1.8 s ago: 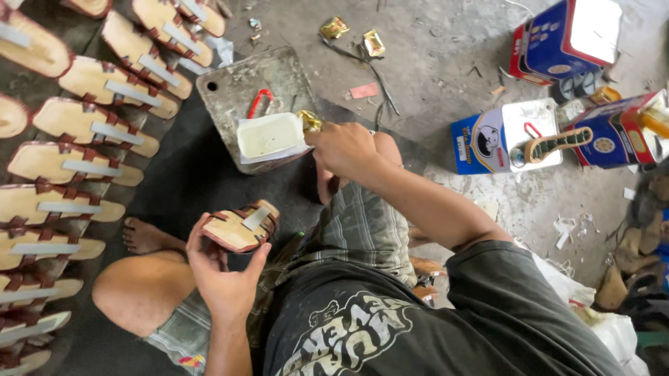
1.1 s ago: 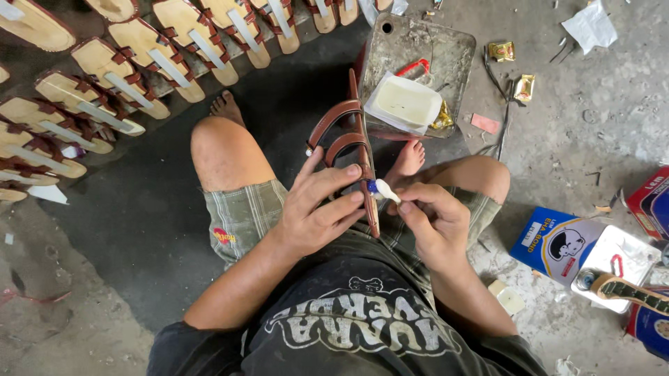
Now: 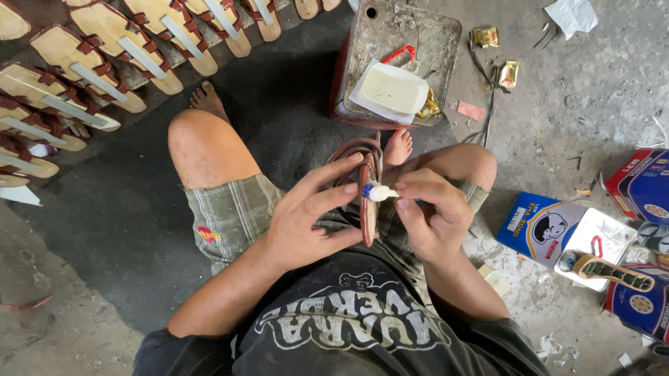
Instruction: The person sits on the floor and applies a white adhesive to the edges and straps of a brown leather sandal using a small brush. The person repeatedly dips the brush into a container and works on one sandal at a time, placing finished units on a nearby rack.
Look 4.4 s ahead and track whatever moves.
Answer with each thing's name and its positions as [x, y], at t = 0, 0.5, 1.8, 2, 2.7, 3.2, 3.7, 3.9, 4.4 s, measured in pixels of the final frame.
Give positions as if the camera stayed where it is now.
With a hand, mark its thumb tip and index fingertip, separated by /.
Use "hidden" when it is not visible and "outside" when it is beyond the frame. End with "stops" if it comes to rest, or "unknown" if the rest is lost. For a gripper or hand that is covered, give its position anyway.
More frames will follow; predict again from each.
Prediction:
white and blue toothbrush: [393, 193] [401, 182] [402, 217] [432, 205] [376, 195] [380, 199] [386, 205] [380, 214] [391, 141]
brown leather strap sandal: [366, 188] [367, 202] [361, 215] [350, 208] [340, 217] [334, 216] [330, 212] [337, 212] [311, 190]
left hand: [369, 234]/[353, 184] [373, 247]/[357, 174] [349, 245]/[349, 144] [319, 200]/[331, 130] [312, 181]/[324, 129] [309, 182]/[319, 124] [307, 183]/[316, 123] [310, 188]/[324, 130] [259, 150]/[318, 144]
right hand: [400, 199]/[404, 194] [411, 186]/[413, 180] [417, 207]/[419, 205] [427, 197]/[426, 190] [389, 188]/[388, 182] [393, 190]/[392, 185] [397, 197]/[395, 190] [390, 196]/[390, 193] [396, 142]/[397, 136]

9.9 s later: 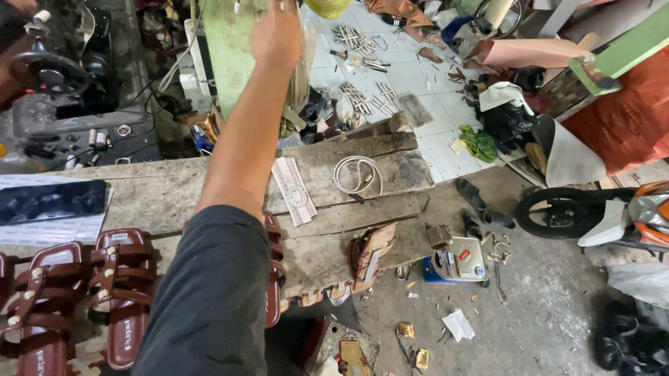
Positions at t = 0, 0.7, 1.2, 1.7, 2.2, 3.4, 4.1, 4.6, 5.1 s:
brown leather strap sandal: [353, 361] outside outside outside outside outside outside outside outside
left hand: [287, 29]/[287, 4] outside outside outside outside outside outside outside outside
right hand: [369, 370]/[367, 355] outside outside outside outside outside outside outside outside

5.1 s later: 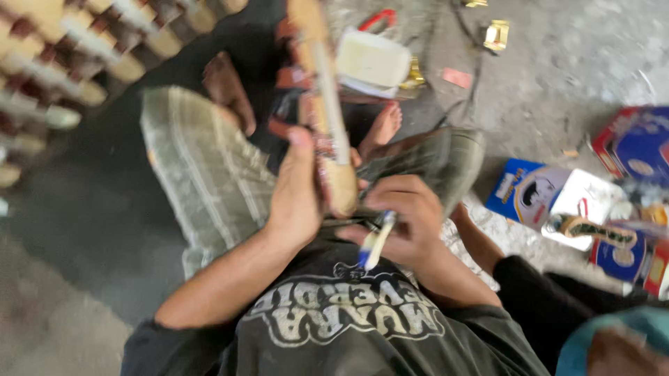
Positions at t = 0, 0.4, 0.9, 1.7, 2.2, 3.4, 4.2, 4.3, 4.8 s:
white and blue toothbrush: [378, 240] [409, 197] [425, 194] [429, 89] [429, 112] [352, 192] [370, 175] [379, 148] [381, 149]
brown leather strap sandal: [317, 102] [378, 128] [384, 144] [306, 156] [303, 145] [322, 141] [334, 171] [332, 192] [313, 211]
left hand: [289, 141]/[340, 152] [342, 184]/[333, 156] [372, 167]/[362, 134] [316, 180]/[278, 138] [315, 168]/[282, 122] [318, 174]/[309, 173] [330, 203]/[321, 138] [326, 207]/[326, 140] [319, 195]/[326, 112]
right hand: [343, 223]/[370, 203] [392, 171]/[414, 167] [403, 179]/[424, 178] [394, 84]/[391, 78] [401, 116]/[399, 112] [364, 195]/[363, 188] [380, 173]/[382, 167] [387, 155]/[388, 148] [391, 151]/[395, 144]

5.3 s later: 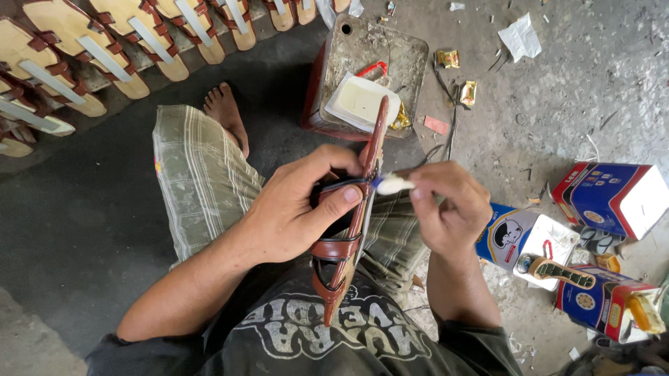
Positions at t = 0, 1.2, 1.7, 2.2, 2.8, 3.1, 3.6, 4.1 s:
white and blue toothbrush: [406, 185] [390, 219] [393, 185] [419, 112] [388, 196] [378, 205] [376, 228] [378, 228]
brown leather strap sandal: [349, 213] [354, 188] [356, 202] [322, 202] [329, 169] [339, 171] [332, 165] [334, 161]
left hand: [357, 192]/[360, 167] [355, 179]/[359, 167] [348, 183]/[357, 175] [290, 162]/[335, 172] [329, 212]/[314, 132] [342, 222]/[327, 130] [338, 209]/[321, 123] [342, 207]/[326, 120]
right hand: [415, 180]/[419, 177] [401, 211]/[407, 206] [403, 182]/[404, 178] [391, 109]/[391, 106] [398, 195]/[396, 186] [388, 208]/[390, 201] [387, 220]/[388, 213] [386, 221]/[389, 216]

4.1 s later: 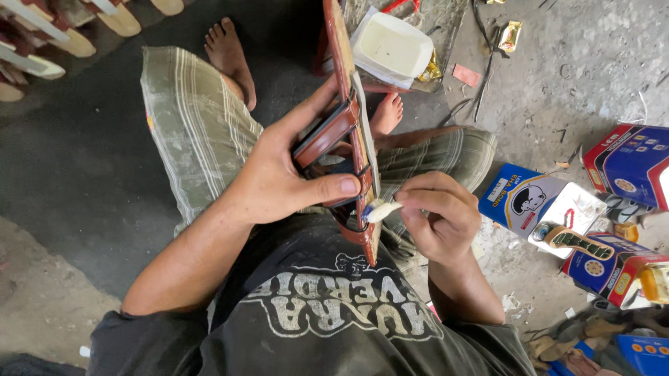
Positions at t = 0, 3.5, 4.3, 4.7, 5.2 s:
white and blue toothbrush: [393, 207] hidden [417, 65] [421, 83] [379, 159]
brown leather strap sandal: hidden hidden [305, 133] [314, 120] [347, 111]
left hand: [355, 187]/[340, 77] outside [306, 147]/[276, 80] [331, 157]/[292, 89] [347, 172]/[347, 157]

